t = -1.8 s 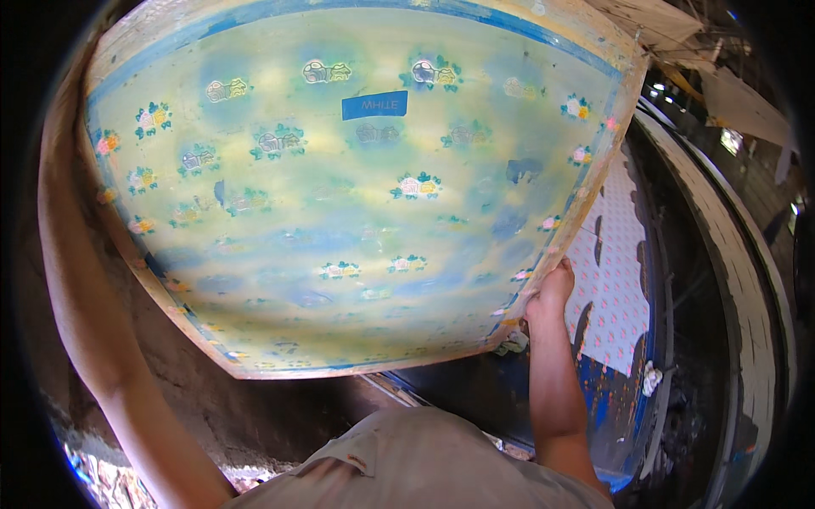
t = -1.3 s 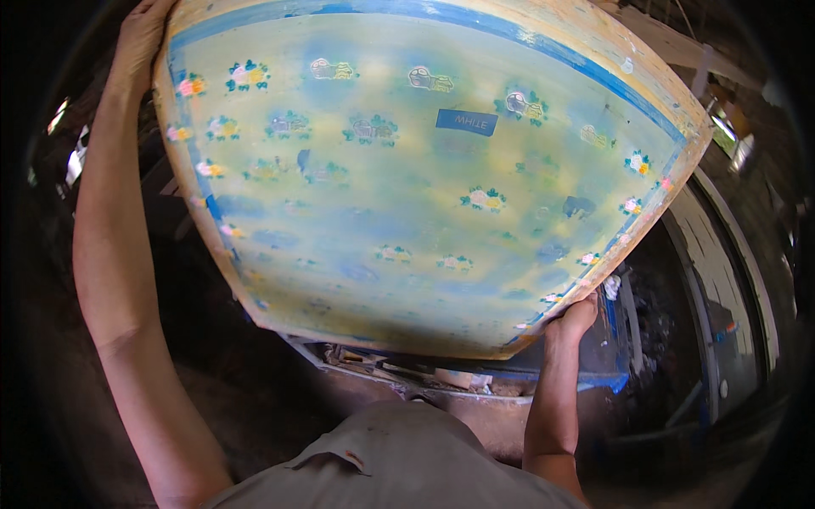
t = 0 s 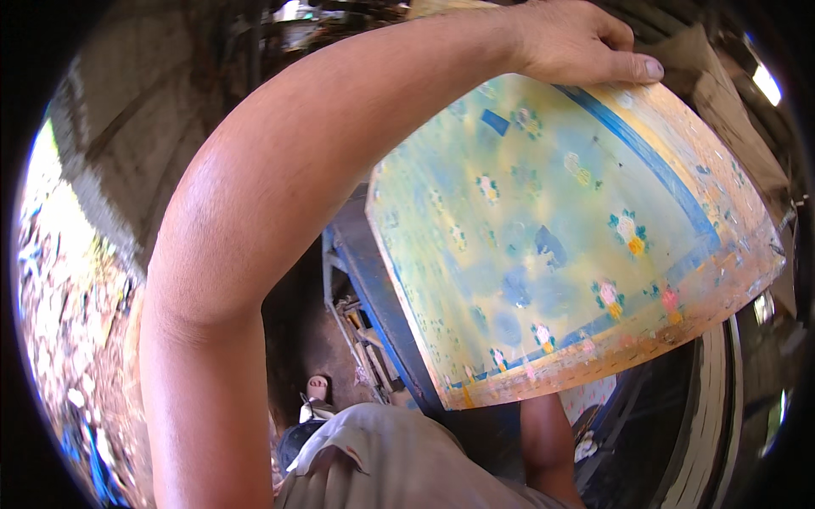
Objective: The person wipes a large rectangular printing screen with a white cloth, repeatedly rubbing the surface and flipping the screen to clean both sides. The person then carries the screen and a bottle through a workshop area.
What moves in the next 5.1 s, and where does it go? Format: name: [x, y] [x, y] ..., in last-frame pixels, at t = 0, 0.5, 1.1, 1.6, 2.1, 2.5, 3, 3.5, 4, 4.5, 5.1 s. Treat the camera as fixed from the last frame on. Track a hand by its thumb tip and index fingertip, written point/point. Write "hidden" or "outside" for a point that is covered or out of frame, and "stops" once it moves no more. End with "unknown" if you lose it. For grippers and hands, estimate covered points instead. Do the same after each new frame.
wood-framed printing screen: [548, 229] [533, 218] [543, 223] [346, 172] [276, 216] [272, 219] [263, 211] [243, 229] [237, 228] [241, 221] [237, 228]
crumpled white cloth: hidden hidden hidden [354, 255] [285, 285] [275, 275] [291, 283] [274, 344] [284, 273] [284, 229] [343, 234]
left hand: [662, 77]/[615, 69] [652, 91]/[610, 54] [651, 94]/[615, 64] outside outside outside outside unknown
right hand: [544, 335]/[547, 315] [543, 341]/[543, 324] [523, 352]/[521, 338] [383, 268]/[380, 259] [341, 276]/[344, 268] [332, 266]/[334, 259] [353, 270]/[355, 261] [338, 299]/[342, 292] [337, 264]/[340, 255] [332, 220]/[333, 212] [374, 227]/[375, 223]

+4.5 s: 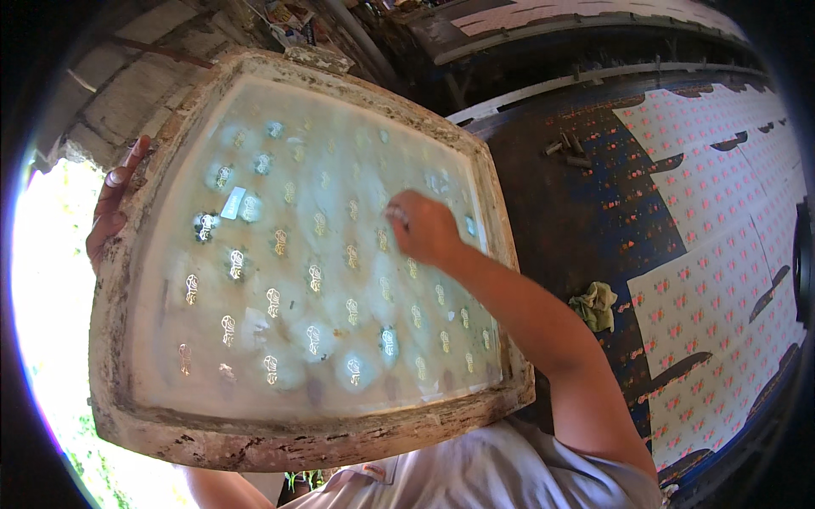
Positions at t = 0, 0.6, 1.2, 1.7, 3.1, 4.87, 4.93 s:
wood-framed printing screen: [312, 255] [307, 264] [364, 252] [369, 218] [384, 183] [589, 188] [590, 188]
crumpled white cloth: [396, 215] [456, 210] [679, 387] [573, 453] [526, 444] stops
right hand: [393, 223]/[391, 215] [451, 209]/[456, 201] [695, 327]/[705, 316] [590, 442]/[602, 443] outside outside outside

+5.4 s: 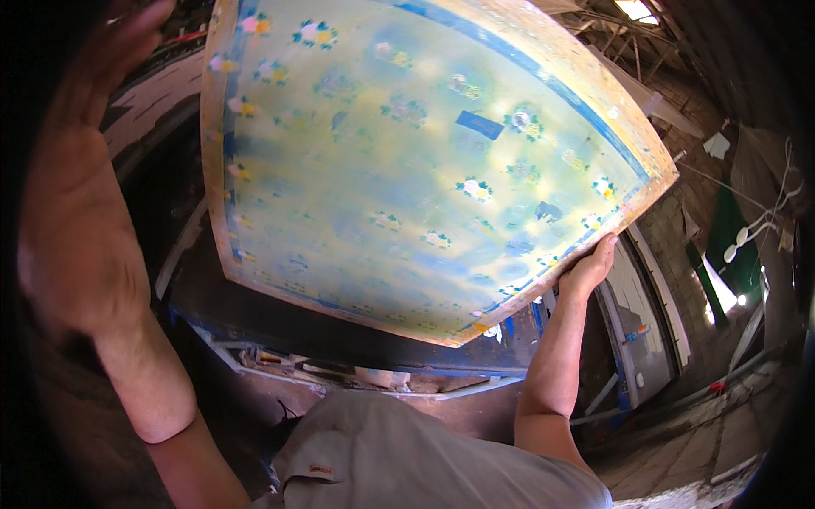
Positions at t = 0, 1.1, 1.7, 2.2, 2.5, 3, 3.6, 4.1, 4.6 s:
wood-framed printing screen: [407, 172] [427, 163] [426, 162] [427, 163] [429, 165] [424, 173] [421, 182] [426, 169] [426, 165]
right hand: [616, 234]/[600, 217] [605, 232]/[589, 213] [601, 232]/[587, 213] [601, 233]/[589, 213] [603, 234]/[588, 214] [606, 228]/[589, 210] [603, 225]/[583, 209] stops

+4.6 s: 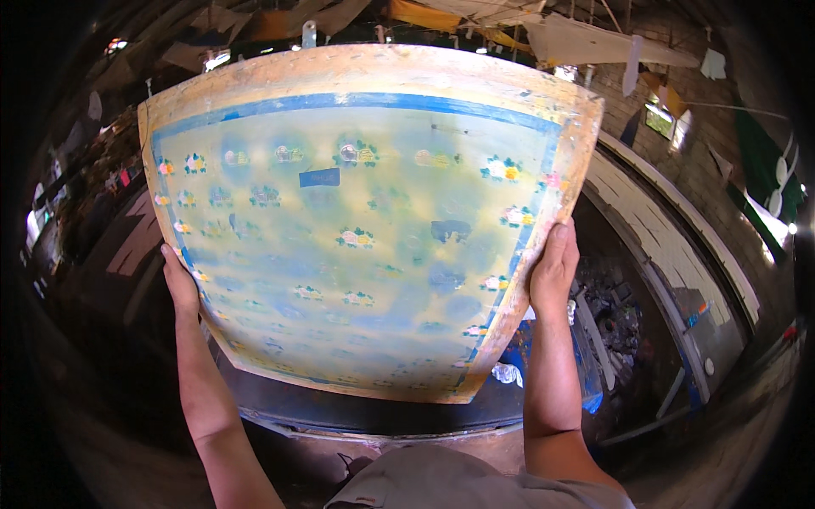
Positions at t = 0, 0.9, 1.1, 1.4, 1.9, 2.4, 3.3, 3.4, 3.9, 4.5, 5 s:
wood-framed printing screen: [344, 229] [336, 242] [338, 248] [342, 242] [337, 251] [364, 218] [352, 225] [353, 225] [352, 227] [342, 229] [347, 181]
crumpled white cloth: [507, 374] [507, 374] [507, 374] [507, 374] [507, 374] [507, 374] [525, 376] [543, 379] [547, 331] hidden hidden
left hand: [165, 244]/[187, 240] [173, 240]/[196, 238] [184, 235]/[203, 234] [183, 236]/[202, 233] [191, 233]/[206, 231] [186, 235]/[201, 232] [171, 218]/[197, 215] [172, 219]/[197, 218] [175, 216]/[199, 216] [183, 247]/[203, 242] [171, 99]/[187, 105]
right hand: [563, 223]/[545, 205] [577, 218]/[556, 208] [580, 216]/[562, 207] [555, 282]/[566, 269] [481, 391]/[490, 381] [497, 394]/[504, 385] [523, 369]/[529, 363] [542, 369]/[548, 366] [545, 328]/[566, 315] [536, 310]/[540, 294] [480, 328]/[478, 309]

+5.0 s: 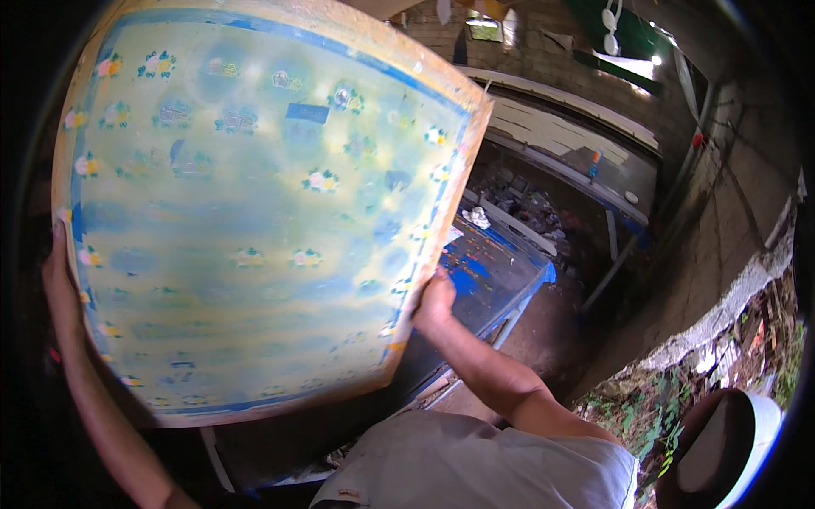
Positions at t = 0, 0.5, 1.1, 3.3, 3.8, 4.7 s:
wood-framed printing screen: [261, 210] [318, 202] [343, 176] [294, 194] [307, 190] [338, 182]
crumpled white cloth: hidden hidden [545, 325] [518, 240] stops
crumpled white cloth: [476, 218] [476, 218] hidden [469, 213] [480, 236] [491, 231]
greenish-beige rag: hidden hidden hidden [433, 290] [433, 290] [454, 304]
left hand: [62, 229]/[76, 230] [166, 66]/[144, 94] [358, 33]/[317, 36] [134, 101]/[108, 110] unknown
right hand: [432, 271]/[420, 257] [439, 289]/[431, 282] [550, 325]/[546, 319] [474, 228]/[474, 212] [486, 245]/[481, 239] [456, 314]/[453, 309]

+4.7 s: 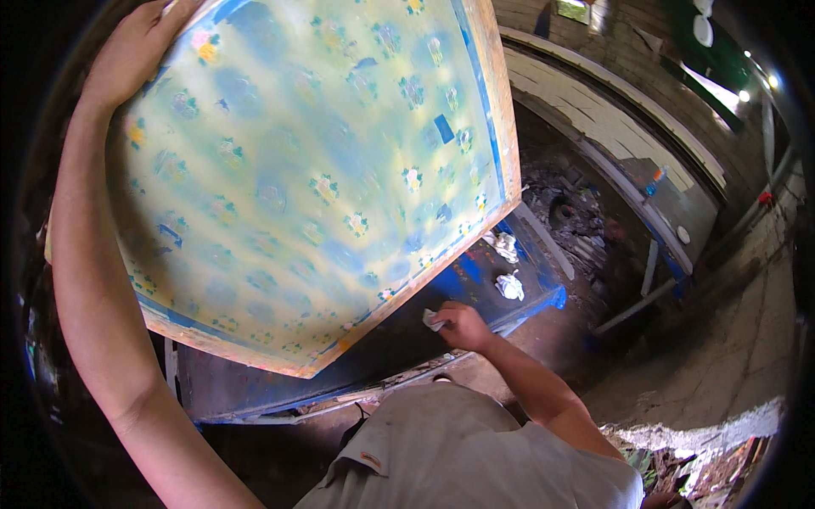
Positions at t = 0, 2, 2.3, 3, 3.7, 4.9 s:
wood-framed printing screen: [306, 178] hidden hidden hidden [322, 184] [340, 158]
crumpled white cloth: [504, 246] [489, 260] [509, 292] [515, 295] [499, 292] [449, 230]
greenish-beige rag: [434, 319] hidden [453, 291] [437, 291] [439, 294] hidden
right hand: [437, 326]/[436, 321] [488, 263]/[490, 256] [464, 299]/[463, 284] [519, 284]/[512, 294] [445, 300]/[443, 282] [454, 223]/[455, 212]

